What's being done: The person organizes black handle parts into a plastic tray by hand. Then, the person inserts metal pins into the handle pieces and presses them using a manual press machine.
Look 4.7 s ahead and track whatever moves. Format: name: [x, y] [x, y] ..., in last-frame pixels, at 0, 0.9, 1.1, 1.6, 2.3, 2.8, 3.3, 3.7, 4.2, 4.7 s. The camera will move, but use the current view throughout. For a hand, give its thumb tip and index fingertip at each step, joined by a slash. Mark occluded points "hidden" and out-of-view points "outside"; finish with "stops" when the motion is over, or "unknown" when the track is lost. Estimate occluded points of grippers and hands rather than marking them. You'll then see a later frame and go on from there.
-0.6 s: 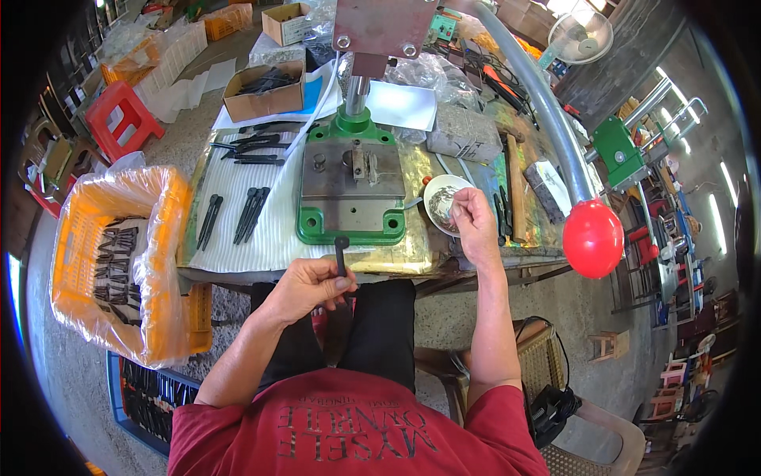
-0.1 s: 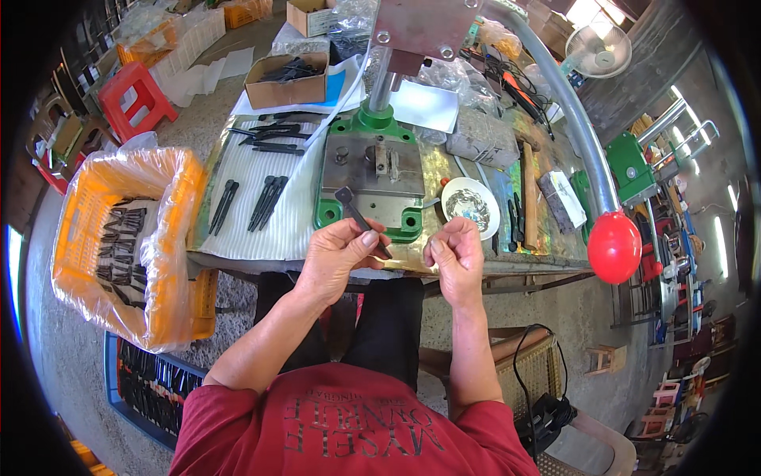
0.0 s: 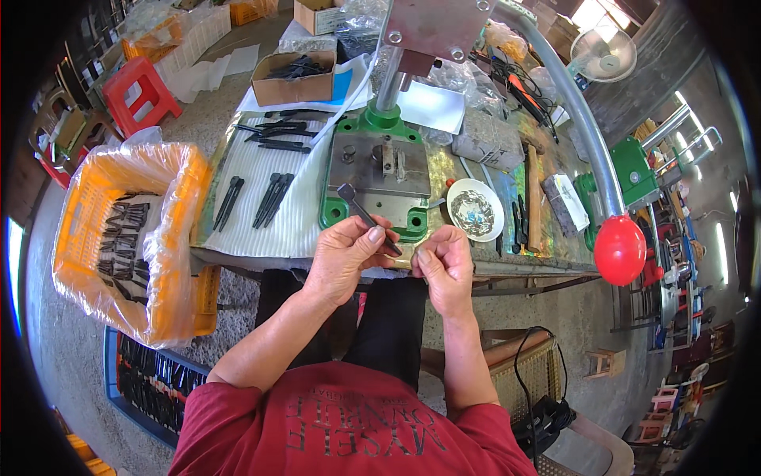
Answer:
black plastic handle piece: [365, 217] [358, 223] [354, 224] [349, 146] [375, 117] [390, 123] [394, 124] [396, 123] [395, 123] [400, 127]
steel press lever with red ball knob: [584, 129] [584, 129] [584, 129] [584, 129] [584, 129] [584, 129] [584, 129] [578, 106] [579, 105] [522, 119]
left hand: [378, 230]/[387, 224] [371, 235]/[379, 235] [367, 233]/[375, 231] [365, 159]/[368, 157] [380, 132]/[382, 128] [385, 136]/[386, 130] [391, 139]/[386, 136] stops
right hand: [423, 250]/[435, 236] [396, 256]/[413, 242] [394, 251]/[413, 234] [415, 253]/[418, 240] [430, 267]/[432, 254] [446, 265]/[448, 254] [588, 261]/[583, 226] [647, 303]/[647, 204] [653, 248]/[621, 216] [483, 226]/[484, 231]

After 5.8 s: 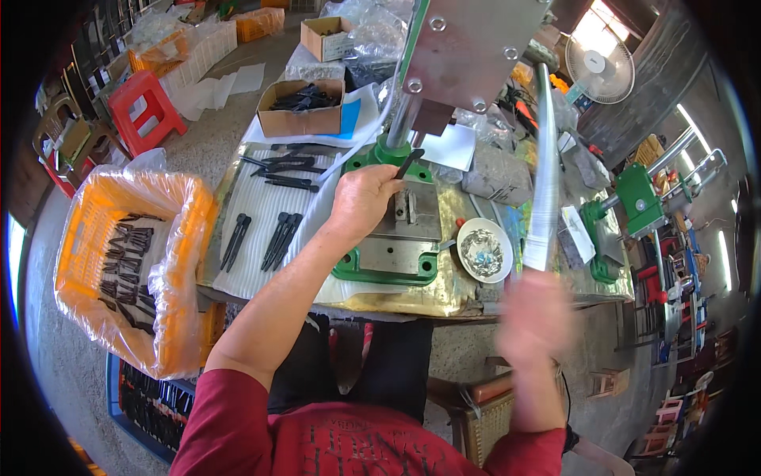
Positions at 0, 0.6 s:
steel press lever with red ball knob: [546, 184] [581, 181]
right hand: [544, 294]/[543, 300] [567, 300]/[560, 301]

